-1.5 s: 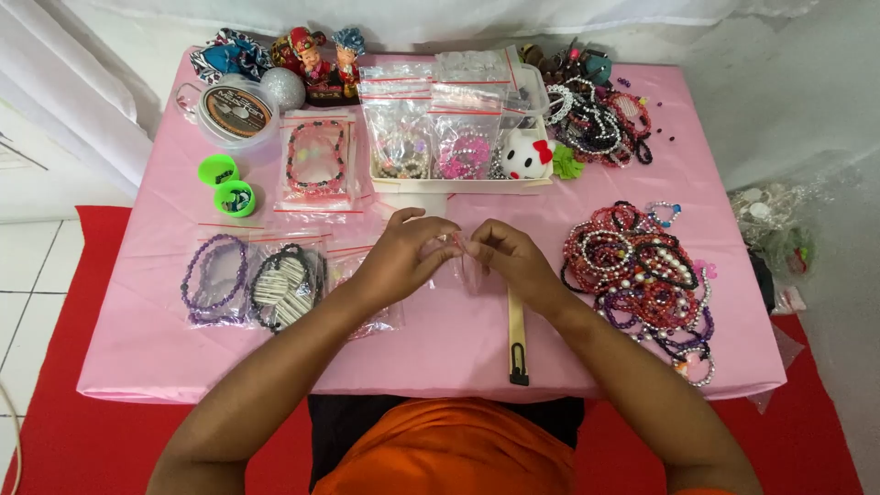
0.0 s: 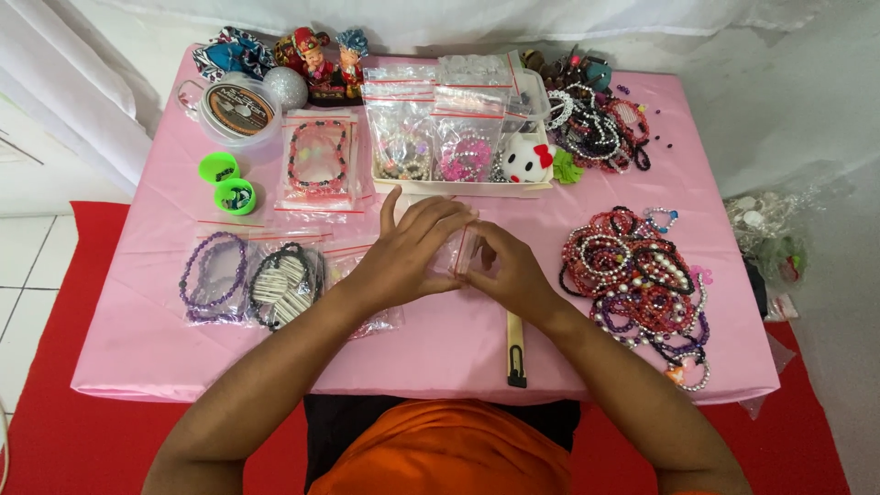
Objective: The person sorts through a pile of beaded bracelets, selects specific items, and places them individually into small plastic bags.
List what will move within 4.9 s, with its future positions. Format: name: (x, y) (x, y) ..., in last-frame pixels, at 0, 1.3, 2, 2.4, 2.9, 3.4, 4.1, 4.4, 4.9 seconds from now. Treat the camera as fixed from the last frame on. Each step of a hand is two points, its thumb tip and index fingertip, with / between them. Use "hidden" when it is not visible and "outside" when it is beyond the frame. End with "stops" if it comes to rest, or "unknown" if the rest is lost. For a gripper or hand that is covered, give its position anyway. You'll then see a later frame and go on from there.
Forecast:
bunch of colorful beaded bracelets: (635, 279) (635, 279) (628, 286) (708, 250) (662, 263) (679, 258) (704, 234) (651, 255) (680, 249)
left hand: (463, 284)/(473, 216) (457, 282)/(460, 215) (461, 267)/(457, 211) (457, 265)/(452, 217) (455, 264)/(451, 219) (457, 263)/(454, 219) (451, 267)/(458, 218) stops
right hand: (455, 274)/(464, 225) (565, 212)/(545, 216) (620, 300)/(639, 259) (701, 269)/(724, 226) (676, 281)/(671, 243) (722, 234)/(726, 216) (766, 192)/(756, 186) (690, 235)/(679, 233) (746, 211)/(779, 209)

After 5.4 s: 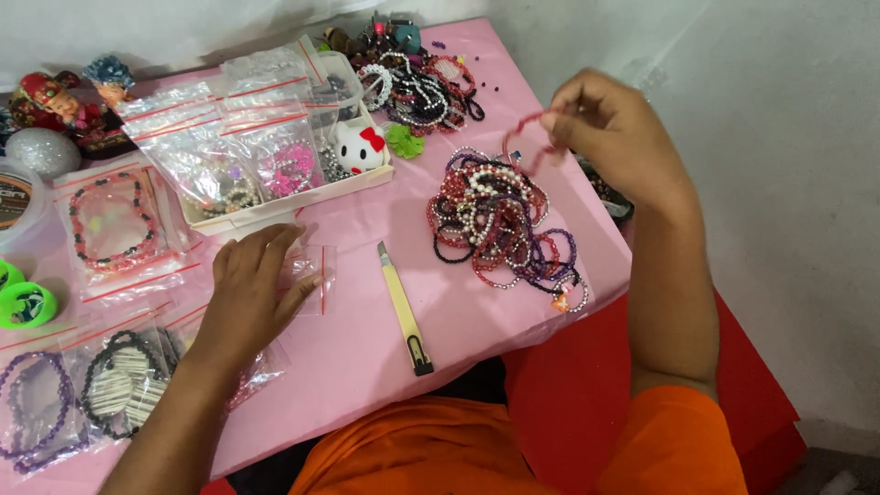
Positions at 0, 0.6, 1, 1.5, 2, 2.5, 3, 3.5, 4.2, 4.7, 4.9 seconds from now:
small clear zip bag with red seal: (307, 279) (307, 279) (307, 279) (307, 279) (307, 279) (307, 279) (307, 279) (307, 279) (307, 279) (294, 261) (265, 245)
red and white beaded bracelet: hidden hidden hidden (544, 144) (330, 234) (296, 225) (292, 260) (277, 259) (314, 211) (325, 206) (325, 206)
left hand: (318, 276)/(300, 231) (319, 279)/(302, 231) (316, 276)/(303, 233) (305, 269)/(304, 249) (297, 281)/(308, 241) (226, 235)/(237, 220) (267, 251)/(278, 232) (247, 235)/(254, 220) (293, 279)/(290, 235) (272, 256)/(272, 242) (239, 238)/(232, 236)
right hand: (548, 123)/(548, 114) (506, 197)/(521, 193) (518, 199)/(526, 194) (563, 113)/(553, 100) (362, 179)/(354, 164) (336, 184)/(329, 181) (305, 294)/(277, 235) (289, 303)/(282, 296) (329, 201)/(319, 209) (330, 192)/(315, 195) (326, 197)/(313, 197)

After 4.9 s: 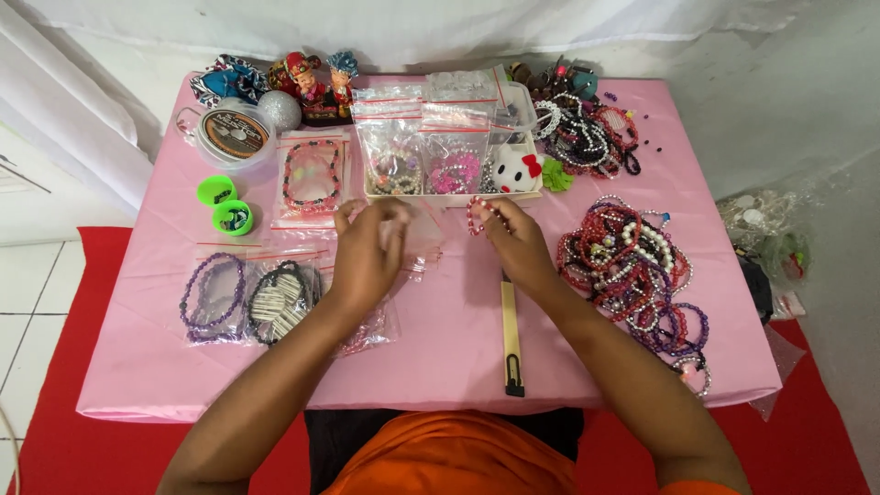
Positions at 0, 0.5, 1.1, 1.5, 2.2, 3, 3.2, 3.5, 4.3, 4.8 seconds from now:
small clear zip bag with red seal: (417, 234) (417, 235) (436, 260) (445, 260) (449, 234) (425, 279) (425, 279) hidden hidden hidden
red and white beaded bracelet: (478, 216) (479, 210) (457, 236) (461, 253) (502, 199) (507, 207) (493, 229) (475, 268) (479, 273) (481, 289)
left hand: (407, 221)/(403, 219) (418, 217)/(403, 232) (444, 263)/(436, 241) (445, 270)/(446, 249) (437, 223)/(443, 212) (468, 219)/(488, 152) (470, 237)/(473, 215) (475, 261)/(481, 236) (479, 255)/(463, 247) (462, 263)/(471, 271)
right hand: (483, 209)/(471, 206) (484, 212)/(479, 200) (485, 227)/(464, 244) (479, 242)/(465, 259) (524, 176)/(494, 181) (552, 169)/(536, 163) (520, 189)/(502, 190) (471, 257)/(432, 235) (491, 288)/(493, 278) (499, 276)/(502, 270)

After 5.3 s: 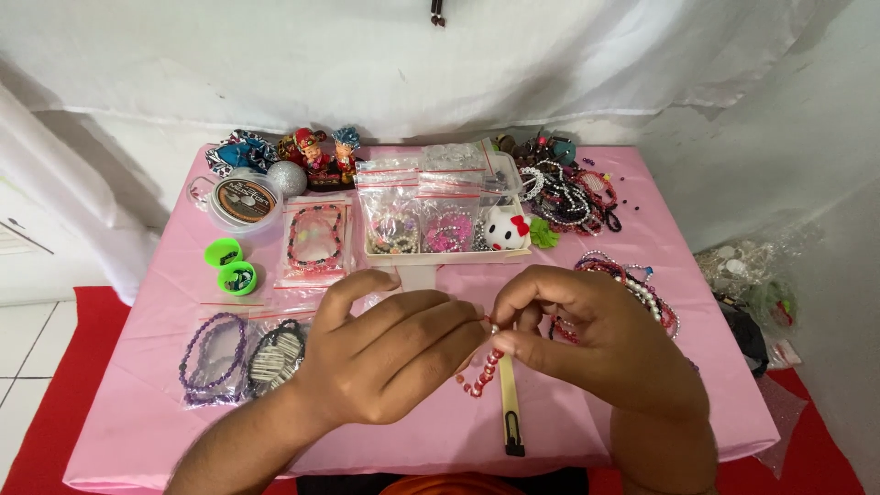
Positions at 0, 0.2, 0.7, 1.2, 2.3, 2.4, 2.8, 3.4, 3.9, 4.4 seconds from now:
red and white beaded bracelet: (481, 364) (481, 369) (455, 357) (459, 353) (470, 378) (465, 367) (447, 363) (460, 351) (449, 366) (462, 365)
left hand: (468, 336)/(478, 328) (475, 345)/(466, 329) (457, 324)/(454, 315) (460, 322)/(464, 313) (461, 332)/(456, 317) (460, 328)/(453, 313) (449, 332)/(448, 318) (451, 336)/(455, 325) stops
right hand: (499, 339)/(500, 333) (489, 352)/(492, 340) (483, 331)/(481, 321) (492, 322)/(493, 313) (503, 325)/(495, 337) (502, 327)/(495, 336) (477, 334)/(472, 314) (476, 339)/(472, 327) (481, 338)/(474, 336) (505, 325)/(496, 343)

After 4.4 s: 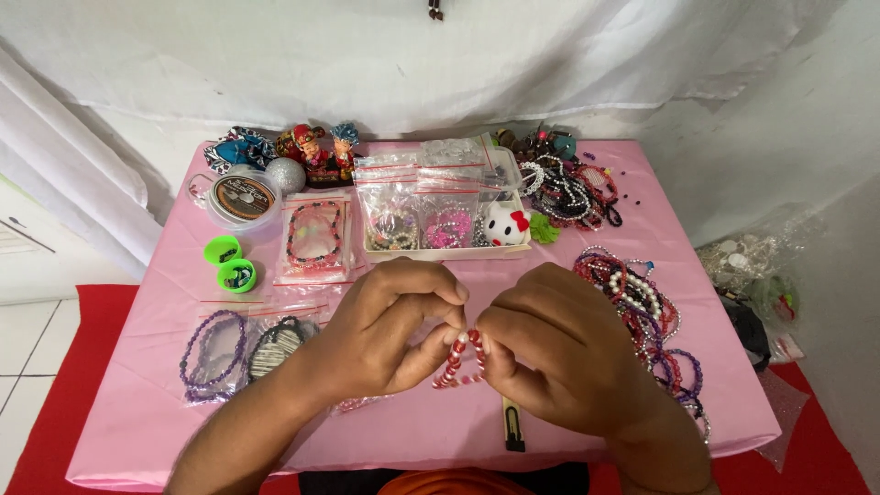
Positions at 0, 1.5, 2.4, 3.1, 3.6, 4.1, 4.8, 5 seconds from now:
small clear zip bag with red seal: hidden (420, 329) (432, 323) (455, 334) (461, 331) (473, 326) (492, 288) (479, 285)
red and white beaded bracelet: (461, 360) (476, 267) (562, 250) (580, 240) (551, 297) (512, 275) (514, 251) (524, 230)
left hand: (454, 332)/(455, 316) (444, 277)/(443, 251) (413, 312)/(423, 317) (451, 342)/(466, 326) (460, 350)/(467, 327) (467, 346)/(469, 320) (477, 290)/(484, 282) (472, 272)/(485, 267)
right hand: (504, 320)/(495, 338) (510, 256)/(503, 258) (603, 215)/(612, 220) (658, 213)/(660, 213) (624, 273)/(623, 256) (571, 238)/(571, 225) (553, 219)/(553, 212) (572, 187)/(582, 188)

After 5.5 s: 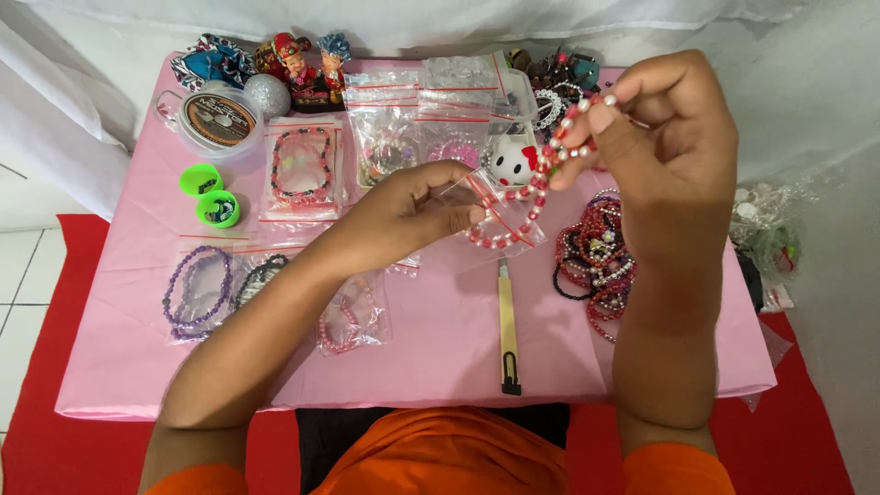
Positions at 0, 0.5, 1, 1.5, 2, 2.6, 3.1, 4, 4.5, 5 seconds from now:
small clear zip bag with red seal: (488, 224) (481, 222) (473, 221) (474, 215) (460, 201) (470, 187) (494, 182) (464, 236) (468, 230) (475, 221)
red and white beaded bracelet: (533, 179) (506, 195) (483, 214) (484, 213) (466, 212) (474, 216) (485, 211) (457, 254) (461, 243) (470, 232)
left hand: (482, 214)/(489, 208) (477, 205)/(488, 193) (470, 199)/(477, 189) (467, 188)/(475, 182) (455, 167)/(458, 165) (487, 202)/(506, 170) (479, 251)/(482, 249) (455, 225)/(425, 225) (452, 189)/(445, 198) (450, 191)/(445, 191)
right hand: (596, 105)/(611, 106) (562, 133)/(574, 132) (525, 161)/(521, 152) (531, 148)/(550, 133) (520, 162)/(513, 140) (504, 177)/(489, 170) (524, 156)/(517, 134) (509, 196)/(497, 191) (508, 208)/(500, 207) (510, 206)/(508, 184)

